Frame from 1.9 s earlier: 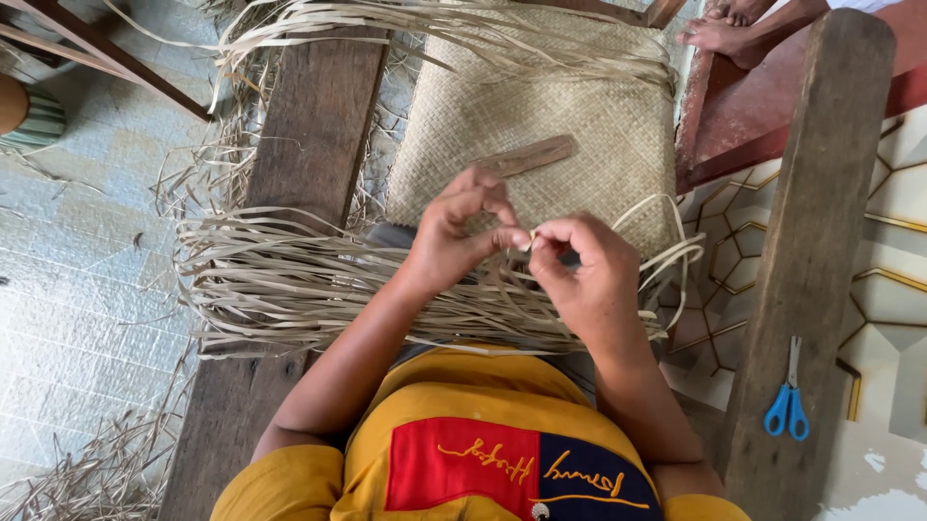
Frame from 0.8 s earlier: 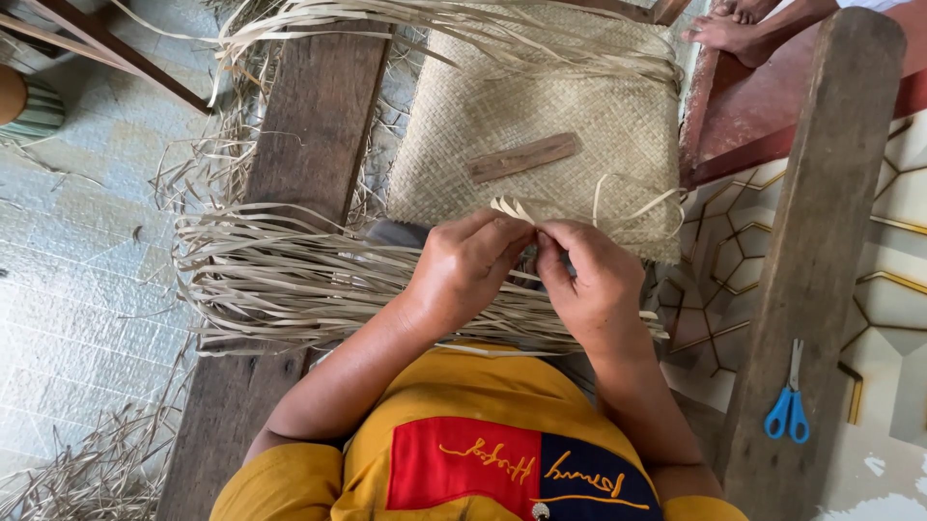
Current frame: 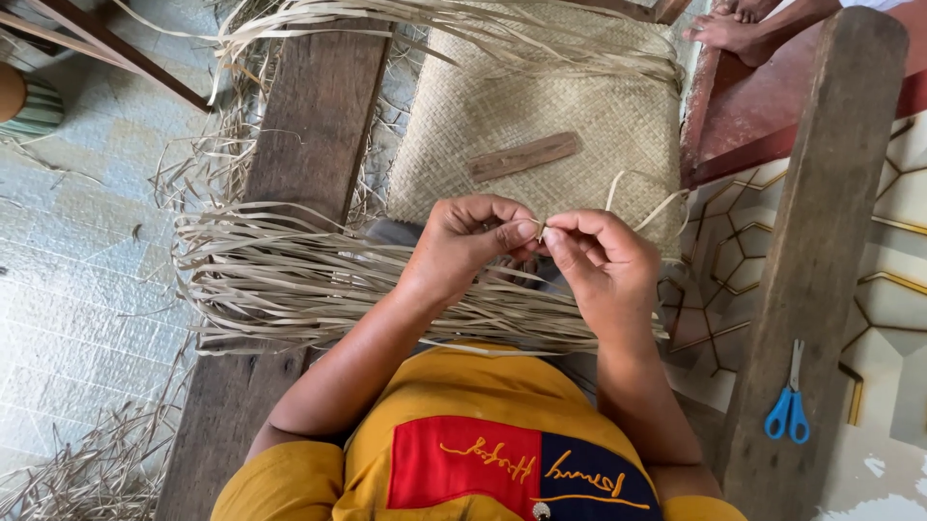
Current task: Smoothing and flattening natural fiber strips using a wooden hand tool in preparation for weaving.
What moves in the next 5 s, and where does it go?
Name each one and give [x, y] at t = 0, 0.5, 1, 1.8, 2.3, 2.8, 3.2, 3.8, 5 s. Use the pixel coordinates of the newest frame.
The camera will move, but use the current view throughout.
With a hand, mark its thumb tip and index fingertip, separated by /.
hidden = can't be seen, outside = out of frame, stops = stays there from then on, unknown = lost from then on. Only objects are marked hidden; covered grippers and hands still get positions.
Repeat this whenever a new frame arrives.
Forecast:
left hand: [533, 225]/[533, 224] [535, 226]/[535, 225] [533, 228]/[533, 231] [528, 233]/[531, 225] [530, 241]/[529, 240] [527, 238]/[532, 232] [534, 239]/[534, 236] [536, 243]/[538, 237] [542, 243]/[541, 239]

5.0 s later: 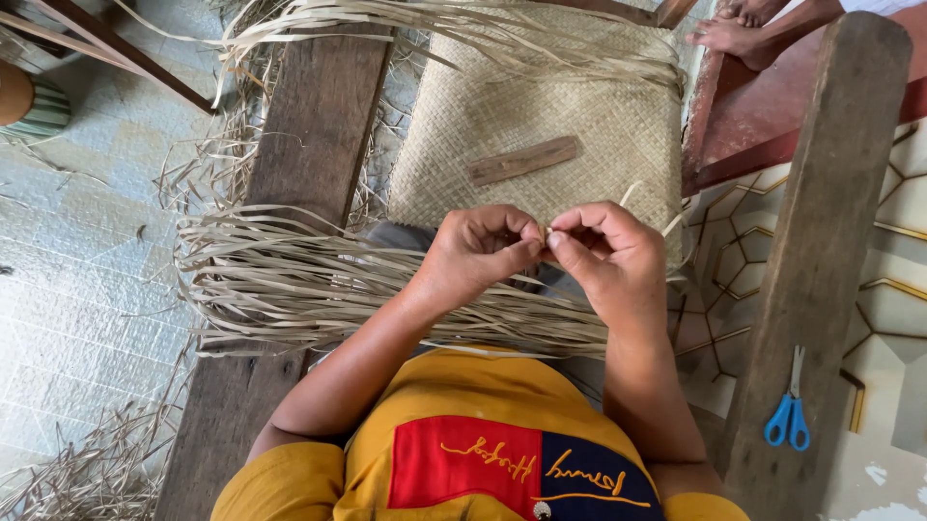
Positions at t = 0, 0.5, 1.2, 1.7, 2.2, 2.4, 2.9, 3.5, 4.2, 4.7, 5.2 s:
wide split dried leaf strip: [546, 234] [549, 231] [547, 223] [546, 223] [535, 210] [528, 201] [533, 203] [529, 211] [538, 225] [539, 226] [515, 208]
left hand: [543, 247]/[543, 243] [531, 228]/[535, 244] [537, 221]/[531, 233] [536, 215]/[536, 222] [526, 211]/[533, 195] [523, 207]/[528, 193] [506, 189]/[516, 193] [518, 195]/[522, 201] [531, 203]/[518, 220] [529, 201]/[517, 221] [509, 176]/[514, 187]
right hand: [550, 237]/[557, 224] [572, 229]/[579, 220] [556, 230]/[562, 233] [578, 209]/[562, 223] [554, 207]/[564, 207] [538, 212]/[538, 206] [543, 221]/[547, 222] [539, 222]/[541, 240] [571, 195]/[543, 219] [569, 193]/[538, 235] [520, 218]/[524, 241]

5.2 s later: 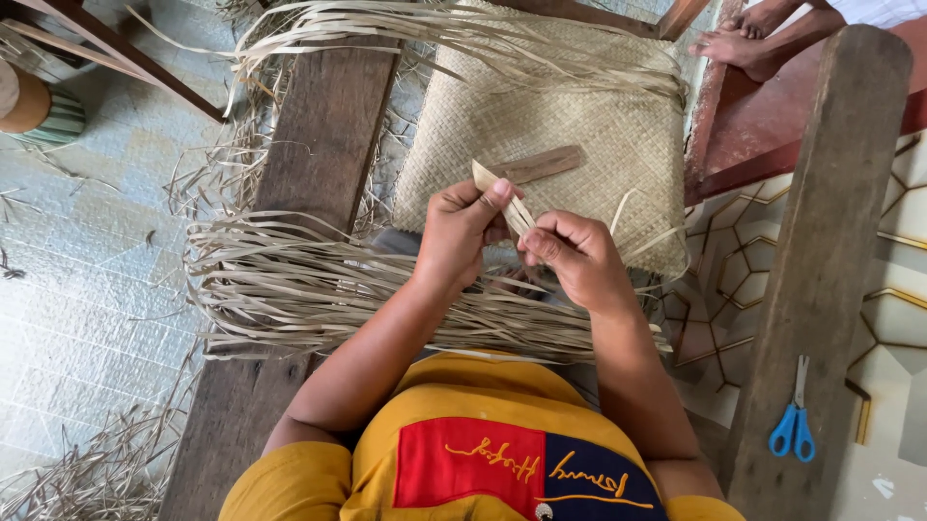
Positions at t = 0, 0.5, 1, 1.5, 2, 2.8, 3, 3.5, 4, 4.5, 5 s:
wide split dried leaf strip: [517, 216] [507, 209] [499, 209] [491, 206] [475, 209] [554, 238] [533, 237] [549, 229] [555, 231] [561, 237] [559, 240]
left hand: [511, 184]/[517, 195] [496, 174]/[511, 183] [467, 149]/[483, 157] [437, 129]/[452, 135] [347, 104]/[366, 106] [539, 227]/[533, 226] [554, 258]/[534, 212] [546, 247]/[549, 243] [551, 240]/[548, 233] [552, 251]/[549, 243] [556, 259]/[552, 248]
right hand: [522, 226]/[526, 248] [514, 225]/[519, 251] [517, 238]/[524, 263] [523, 251]/[529, 272] [632, 266]/[625, 268] [554, 244]/[580, 229] [560, 220]/[565, 238] [555, 229]/[567, 231] [562, 237]/[574, 239] [580, 221]/[587, 222] [565, 232]/[562, 218]

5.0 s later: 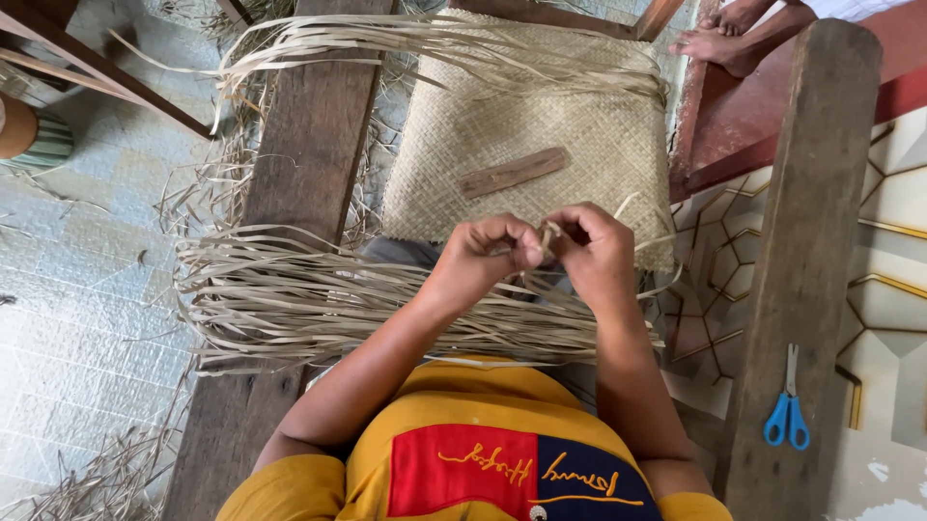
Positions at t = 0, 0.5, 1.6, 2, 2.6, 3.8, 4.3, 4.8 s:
flat wooden hand tool: [514, 172] [514, 172] [514, 172] [514, 172] [514, 172] [514, 172] [514, 172] [462, 155]
wide split dried leaf strip: [547, 240] [533, 227] [470, 160] [475, 76] [381, 48] [488, 56] hidden hidden
left hand: [544, 259]/[540, 248] [535, 241]/[527, 218] [136, 157]/[133, 165] [119, 138]/[127, 131] [139, 89]/[119, 99] [417, 5]/[394, 28] [467, 43]/[478, 27] [450, 120]/[457, 86]
right hand: [553, 232]/[550, 219] [528, 227]/[538, 218] [758, 183]/[760, 185] [842, 133]/[831, 84] [647, 65]/[651, 88] [718, 196]/[732, 219] [612, 125]/[643, 83] [504, 179]/[484, 148]

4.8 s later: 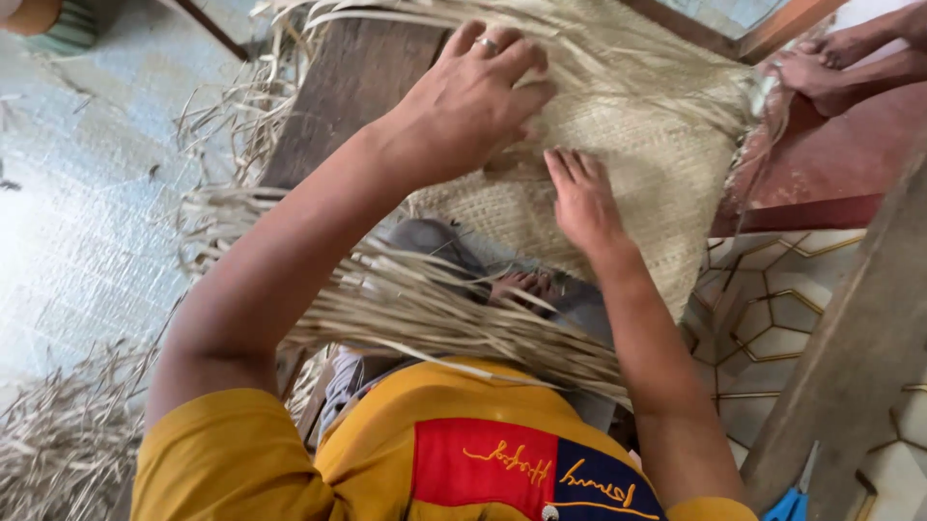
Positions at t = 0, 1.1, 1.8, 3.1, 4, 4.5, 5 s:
flat wooden hand tool: [530, 168] [438, 320] [531, 353] [507, 313] [781, 399] [701, 379] [670, 373]
large bundle of dried fiber strips: [406, 304] [392, 324] [368, 310] [281, 338] [409, 371] stops
left hand: [529, 128]/[549, 91] [522, 349]/[521, 344] [120, 166]/[119, 149] [92, 312]/[92, 321] [259, 408]/[302, 291] [331, 407]/[396, 334] [364, 398]/[424, 334]
right hand: [561, 189]/[548, 152] [442, 370]/[442, 357] [528, 385]/[516, 378] [493, 342]/[498, 334] [737, 403]/[725, 391] [681, 398]/[676, 389] [654, 394]/[652, 389]

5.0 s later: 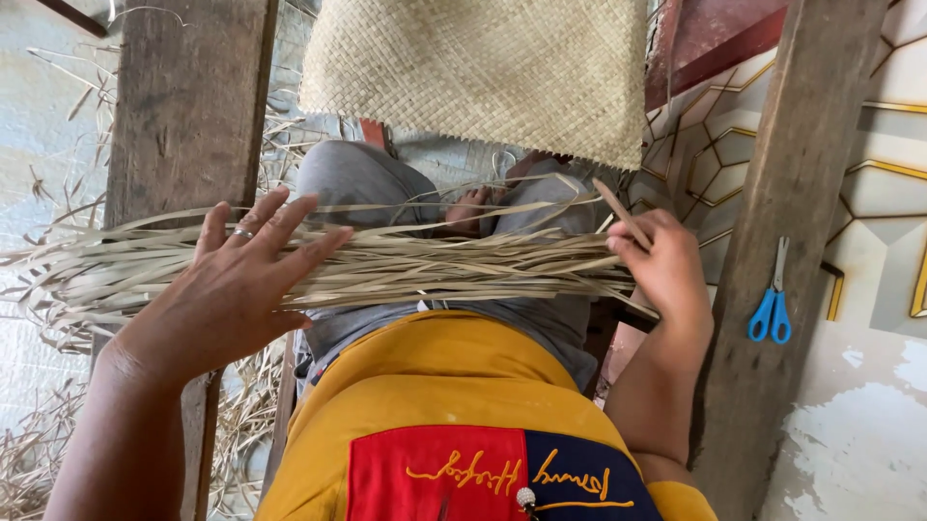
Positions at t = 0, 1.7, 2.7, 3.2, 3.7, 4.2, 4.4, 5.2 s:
flat wooden hand tool: [624, 217] [453, 229] [555, 107] [584, 100] [554, 107] [577, 141] [575, 136] [623, 91]
long thin dried fiber strip: hidden [340, 137] [219, 198] [286, 230] [420, 101] [479, 143] [513, 164] [511, 150]
left hand: [305, 325]/[345, 231] [239, 253]/[258, 229] unknown
right hand: [614, 240]/[610, 237] [460, 243]/[460, 201] [560, 128]/[568, 118] [568, 119]/[569, 123] [535, 115]/[534, 107] [535, 164]/[542, 151] [528, 176]/[533, 152] [555, 126]/[561, 128]

